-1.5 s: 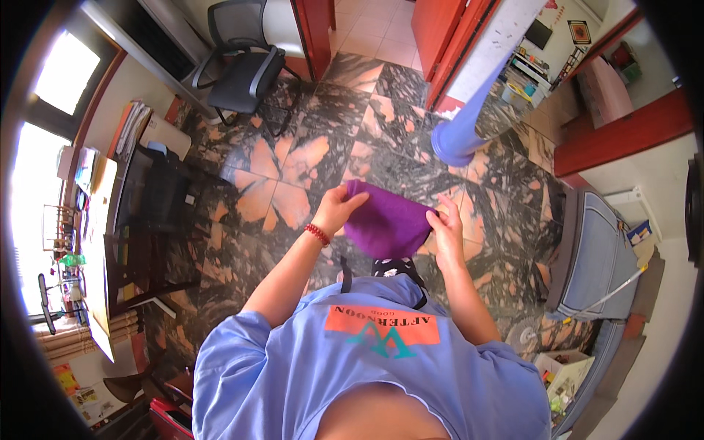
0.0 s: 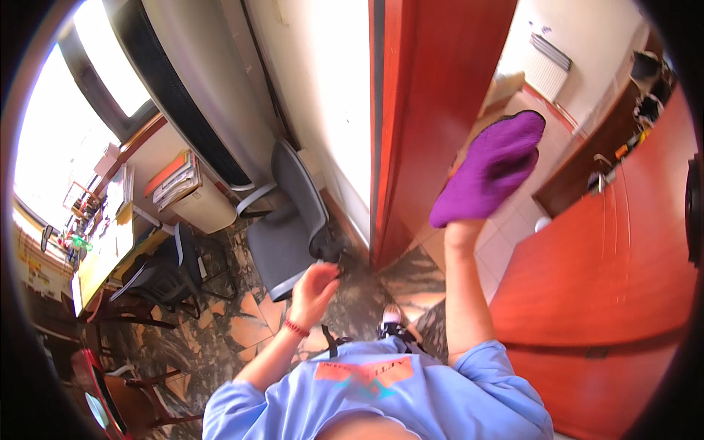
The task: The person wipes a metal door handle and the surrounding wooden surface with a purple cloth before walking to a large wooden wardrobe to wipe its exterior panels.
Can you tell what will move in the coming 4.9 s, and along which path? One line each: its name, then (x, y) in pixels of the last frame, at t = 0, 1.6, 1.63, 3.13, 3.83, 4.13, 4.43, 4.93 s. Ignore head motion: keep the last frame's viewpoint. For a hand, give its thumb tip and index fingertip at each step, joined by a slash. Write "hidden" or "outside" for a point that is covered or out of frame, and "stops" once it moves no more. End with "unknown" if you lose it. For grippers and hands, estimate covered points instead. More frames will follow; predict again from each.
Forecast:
purple cloth with black trim: (491, 168) hidden hidden hidden hidden hidden hidden (486, 117)
left hand: (339, 285)/(335, 272) (326, 226)/(325, 221) (327, 223)/(326, 219) (359, 218)/(357, 215) (364, 232)/(362, 231) (352, 234)/(348, 233) (358, 239)/(353, 236) (371, 238)/(370, 234)

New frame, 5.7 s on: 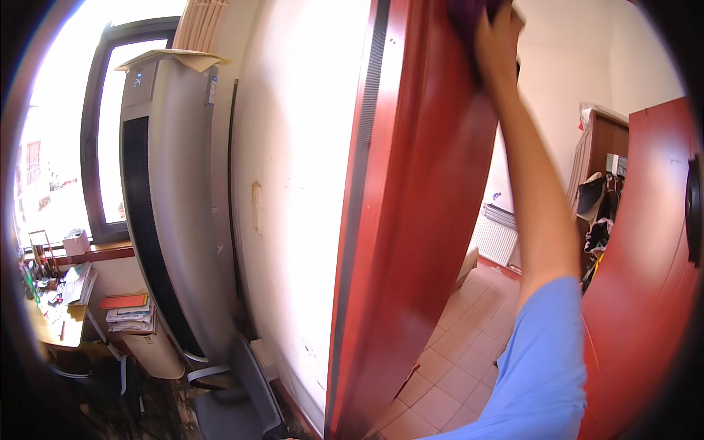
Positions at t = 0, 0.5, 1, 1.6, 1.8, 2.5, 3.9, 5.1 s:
purple cloth with black trim: (473, 22) (439, 111) (376, 390) (418, 257) (377, 324) (376, 394) (417, 300) (359, 402)
right hand: (477, 8)/outside (440, 62)/(459, 22) (357, 403)/(375, 385) (386, 211)/(438, 165) (350, 335)/(399, 308) (355, 396)/(368, 383) (420, 270)/(449, 248) (394, 394)/(378, 385)

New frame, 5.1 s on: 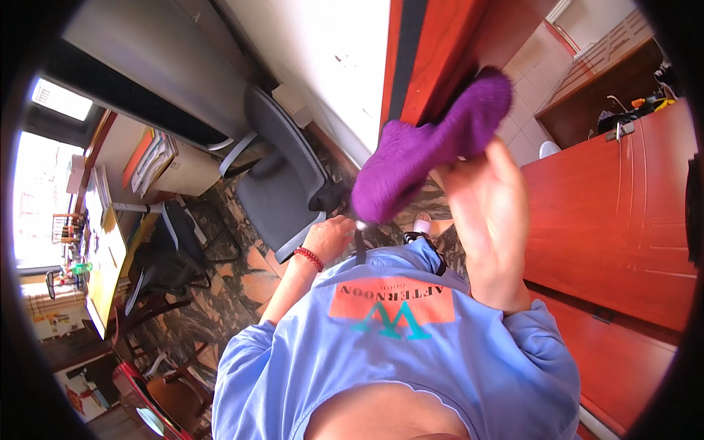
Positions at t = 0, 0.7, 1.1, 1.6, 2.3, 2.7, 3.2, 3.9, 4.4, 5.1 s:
purple cloth with black trim: (431, 145) (418, 161) (469, 85) (439, 141) (460, 103) outside (451, 106) (431, 135) (402, 166) (404, 182)
left hand: (349, 239)/(352, 229) (334, 254)/(337, 246) (365, 218)/(370, 199) (396, 169)/(384, 154) (381, 174)/(367, 167) (333, 192)/(324, 187) (362, 195)/(344, 182) (333, 217)/(312, 215) (353, 197)/(332, 208) (347, 175)/(328, 186)
right hand: (490, 134)/(461, 113) (400, 166)/(412, 147) (463, 100)/(481, 93) (443, 135)/(441, 137) (464, 103)/(460, 98) outside (454, 112)/(455, 101) (431, 137)/(434, 133) (404, 165)/(403, 168) (402, 181)/(402, 186)

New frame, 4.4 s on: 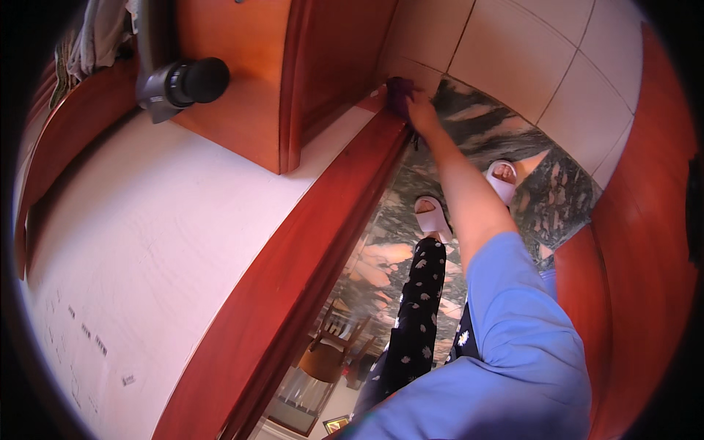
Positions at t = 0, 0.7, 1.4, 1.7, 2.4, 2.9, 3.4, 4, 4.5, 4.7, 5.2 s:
purple cloth with black trim: (400, 97) (408, 155) (395, 183) (373, 212) (381, 189) (378, 220) outside (301, 336) outside outside outside
left hand: (253, 416)/(255, 404) (237, 402)/(240, 390) (226, 401)/(229, 391) (227, 415)/(230, 405) (227, 439)/(229, 428) outside/(208, 435) (232, 439)/(208, 429) outside/(222, 437) outside outside outside
right hand: (402, 96)/(408, 93) (397, 166)/(409, 159) (407, 167)/(396, 161) (381, 205)/(367, 196) (375, 203)/(387, 188) (367, 241)/(384, 219) outside (296, 342)/(298, 314) outside unknown

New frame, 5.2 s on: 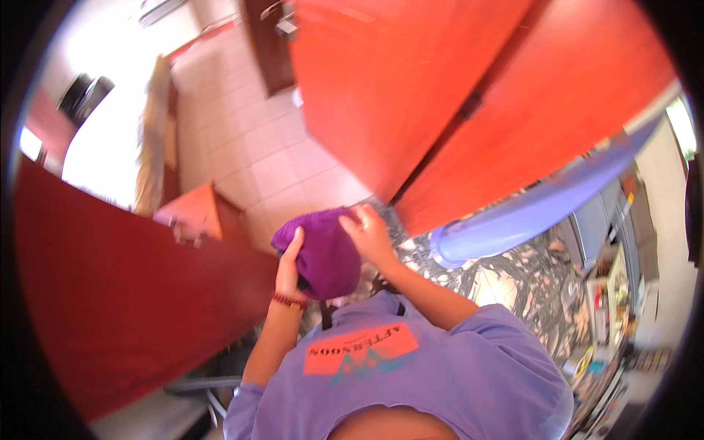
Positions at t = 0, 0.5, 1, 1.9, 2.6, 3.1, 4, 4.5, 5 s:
purple cloth with black trim: (321, 251) (487, 194) (586, 123) hidden hidden hidden hidden (527, 133) (648, 98)
left hand: (300, 229)/(324, 230) (465, 234)/(478, 180) (462, 202)/(463, 171) (496, 81)/(504, 64) (475, 102)/(481, 90) (453, 122)/(456, 111) (419, 144)/(427, 137) (426, 164)/(432, 159) (396, 211)/(397, 202)
right hand: (342, 219)/(350, 215) (511, 175)/(486, 167) (559, 119)/(579, 102) unknown

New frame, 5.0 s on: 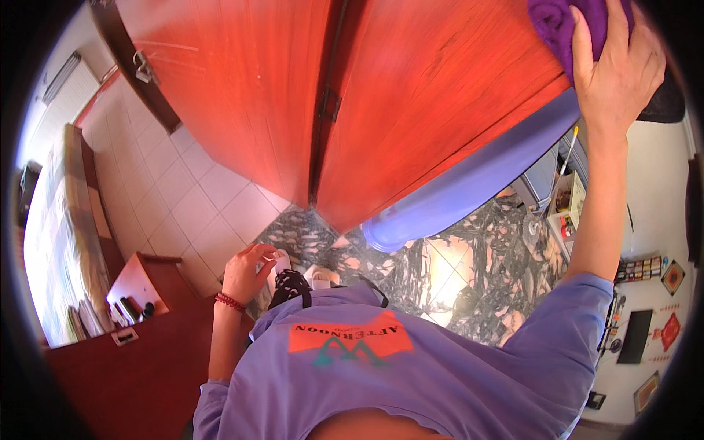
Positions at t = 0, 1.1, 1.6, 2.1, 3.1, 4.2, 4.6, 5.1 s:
purple cloth with black trim: (600, 44) (353, 129) (450, 48) (346, 162) (404, 157) (330, 191) (326, 205) (331, 221)
left hand: (271, 264)/(270, 254) (247, 332)/(243, 324) (247, 328)/(242, 321) (256, 347)/(249, 339) (276, 337)/(272, 330) (338, 345)/(329, 341) (327, 327)/(315, 327) (318, 323)/(312, 321)
right hand: (559, 29)/(577, 3) (360, 142)/(338, 127) (420, 70)/(399, 30) (351, 176)/(342, 166) (421, 188)/(388, 166) (336, 203)/(322, 193) (333, 214)/(321, 208) (340, 230)/(330, 224)

